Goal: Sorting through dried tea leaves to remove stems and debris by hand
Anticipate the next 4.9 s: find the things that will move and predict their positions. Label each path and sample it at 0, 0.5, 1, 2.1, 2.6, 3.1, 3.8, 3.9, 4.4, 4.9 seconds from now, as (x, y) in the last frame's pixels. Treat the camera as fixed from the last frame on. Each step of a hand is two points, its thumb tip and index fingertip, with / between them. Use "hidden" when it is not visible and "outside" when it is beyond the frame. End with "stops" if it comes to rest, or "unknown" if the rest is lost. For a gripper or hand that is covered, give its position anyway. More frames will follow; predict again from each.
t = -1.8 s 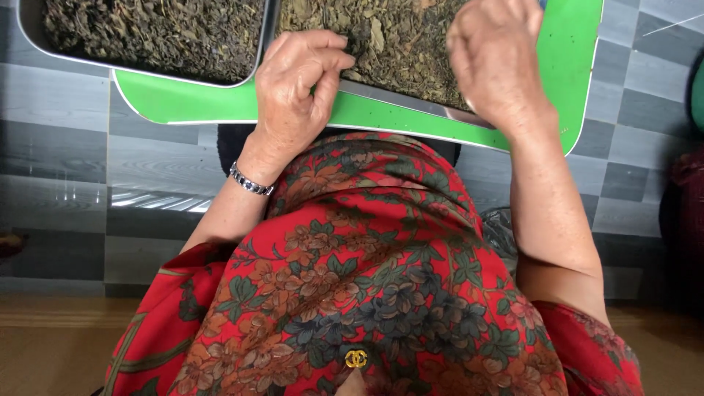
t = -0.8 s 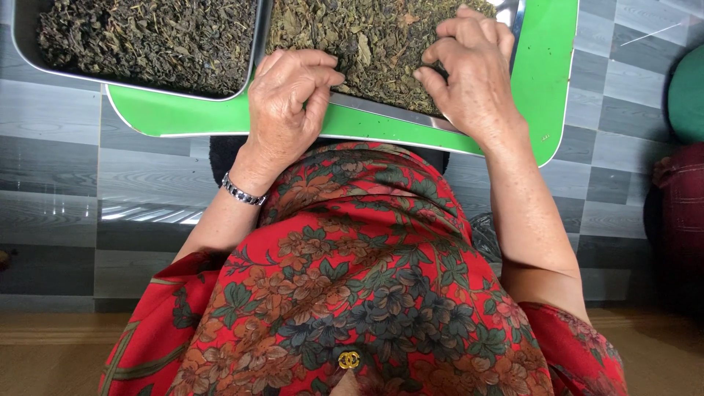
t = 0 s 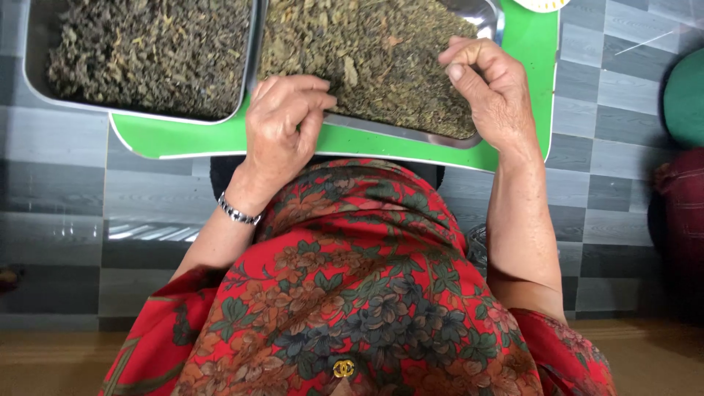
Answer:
left hand: (316, 93)/(329, 103) (423, 87)/(417, 78) (401, 66)/(401, 73) (418, 68)/(415, 66) (406, 64)/(382, 82) (403, 69)/(385, 79) (419, 74)/(429, 40) (419, 69)/(430, 42) (399, 43)/(411, 47) (406, 46)/(412, 46)
right hand: (453, 65)/(453, 73) (464, 59)/(464, 65) (465, 66)/(462, 68) (421, 67)/(418, 58) (425, 62)/(421, 65) (429, 56)/(428, 63) (432, 71)/(433, 70) (436, 65)/(434, 65) (433, 84)/(437, 75) (425, 92)/(440, 82)

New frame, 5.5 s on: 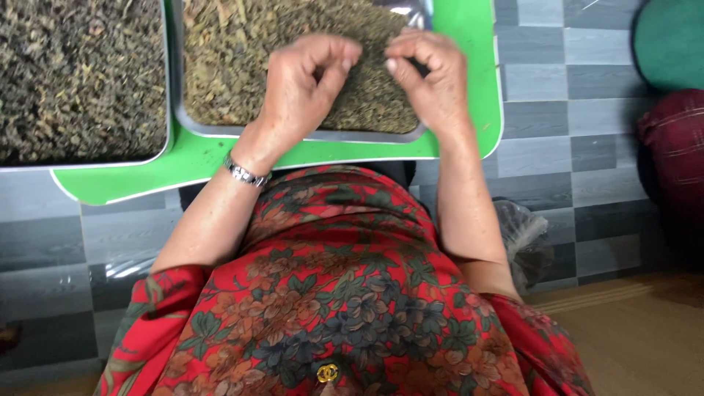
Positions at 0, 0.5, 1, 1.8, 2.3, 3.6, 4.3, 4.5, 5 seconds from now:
small dried tea leaf fragment: hidden hidden hidden hidden (364, 39) (361, 62) hidden hidden hidden
left hand: (341, 56)/(356, 61) (357, 78)/(353, 77) (305, 21)/(321, 27) (327, 60)/(335, 74) (358, 44)/(357, 52) (357, 65)/(351, 74) (342, 35)/(348, 39) (346, 36)/(346, 39) (371, 97)/(344, 91)
right hand: (381, 58)/(386, 55) (388, 67)/(386, 58) (386, 67)/(386, 58) (386, 67)/(387, 59) (386, 65)/(385, 58) (359, 62)/(354, 49) (385, 45)/(392, 43) (395, 51)/(400, 48) (386, 67)/(389, 60)

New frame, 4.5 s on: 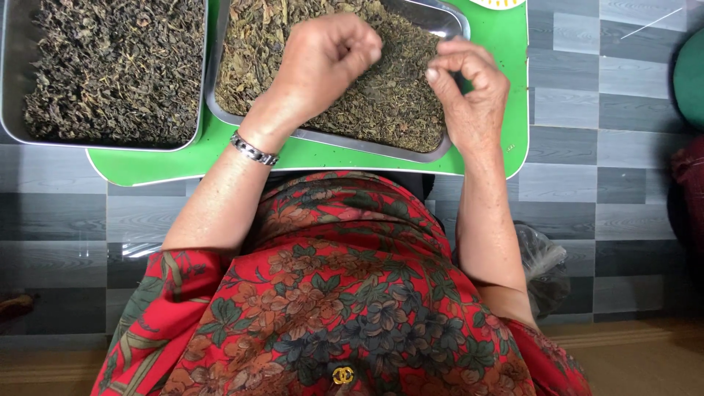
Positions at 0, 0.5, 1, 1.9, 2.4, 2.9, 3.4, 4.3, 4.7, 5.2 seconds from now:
left hand: (380, 49)/(380, 53) (397, 110)/(371, 102) (402, 89)/(384, 101) (325, 49)/(342, 60) (153, 28)/(142, 3) (400, 94)/(396, 100) (395, 91)/(384, 100) (383, 82)/(381, 95) (381, 94)/(387, 99) (391, 91)/(384, 96)
right hand: (427, 68)/(431, 65) (416, 82)/(419, 76) (417, 84)/(420, 78) (419, 83)/(420, 77) (425, 79)/(429, 70) (417, 102)/(417, 92) (399, 111)/(405, 109) (428, 73)/(417, 87) (427, 82)/(417, 84) (412, 87)/(415, 85)

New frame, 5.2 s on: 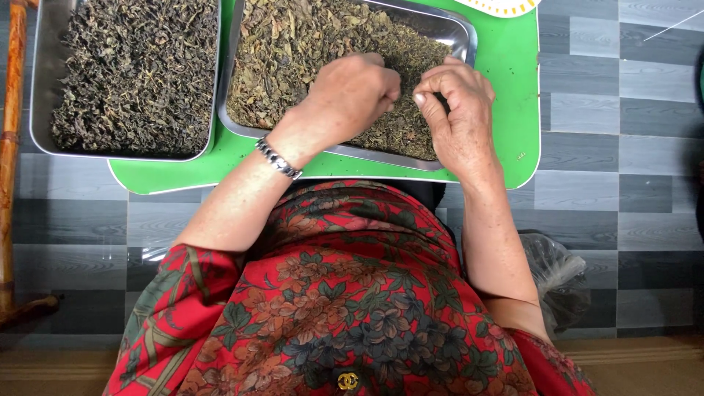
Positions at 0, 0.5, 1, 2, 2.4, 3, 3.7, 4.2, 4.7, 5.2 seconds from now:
small dried tea leaf fragment: hidden hidden (392, 85) (396, 93) (408, 84) (407, 88) hidden hidden hidden hidden
left hand: (395, 100)/(388, 105) (400, 104)/(389, 107) (385, 86)/(389, 90) (388, 91)/(395, 97) (389, 90)/(405, 89) (405, 90)/(401, 88) (366, 85)/(361, 83) (84, 79)/(81, 78) (187, 70)/(184, 72) (362, 101)/(358, 103)
right hand: (414, 96)/(418, 94) (425, 98)/(426, 99) (414, 90)/(410, 89) (396, 92)/(401, 89) (411, 85)/(412, 84) (409, 87)/(408, 90) (413, 62)/(408, 70) unknown

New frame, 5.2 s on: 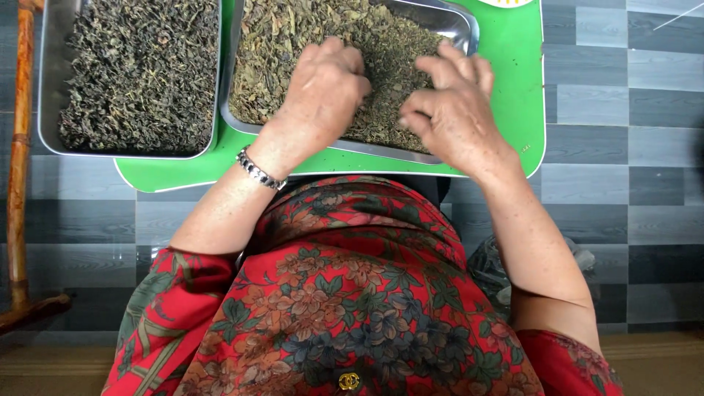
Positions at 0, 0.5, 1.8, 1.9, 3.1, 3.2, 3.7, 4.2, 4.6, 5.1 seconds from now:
left hand: (361, 95)/(357, 96) (350, 88)/(357, 78) (378, 91)/(372, 87) (377, 103)/(376, 94) (396, 96)/(399, 79) (391, 81)/(390, 78) (357, 76)/(357, 75) (359, 84)/(360, 83) (398, 102)/(399, 82) (384, 71)/(374, 79)
right hand: (402, 123)/(405, 116) (397, 97)/(395, 99) (409, 90)/(404, 84) (404, 103)/(400, 93) (399, 90)/(400, 95) (401, 87)/(399, 88) (396, 105)/(397, 101) (404, 95)/(401, 94) (400, 88)/(400, 94) (399, 83)/(393, 77)

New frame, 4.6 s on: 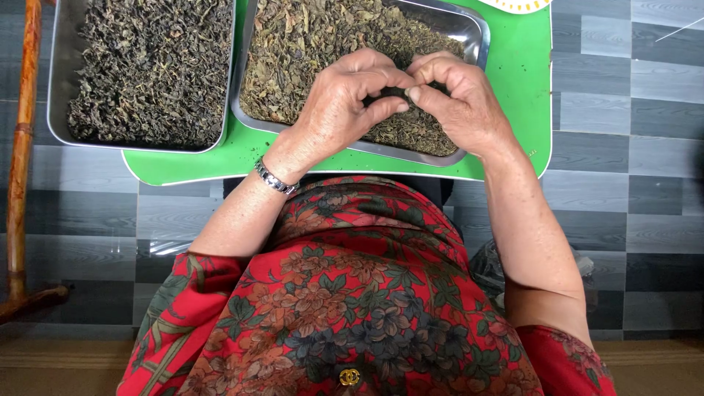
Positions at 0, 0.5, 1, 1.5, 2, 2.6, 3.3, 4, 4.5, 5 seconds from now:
left hand: (408, 104)/(410, 84) (397, 73)/(386, 80) (369, 69)/(359, 78) (368, 76)/(369, 92) (371, 89)/(371, 89) (408, 89)/(399, 100) (410, 73)/(404, 71) (393, 76)/(407, 65) (392, 78)/(408, 68) (405, 99)/(411, 67)
right hand: (410, 90)/(410, 95) (409, 85)/(404, 79) (405, 94)/(408, 99) (417, 85)/(417, 87) (422, 85)/(421, 87) (434, 84)/(433, 80) (436, 81)/(435, 80) (432, 85)/(432, 83) (405, 84)/(407, 71) (410, 84)/(415, 87)

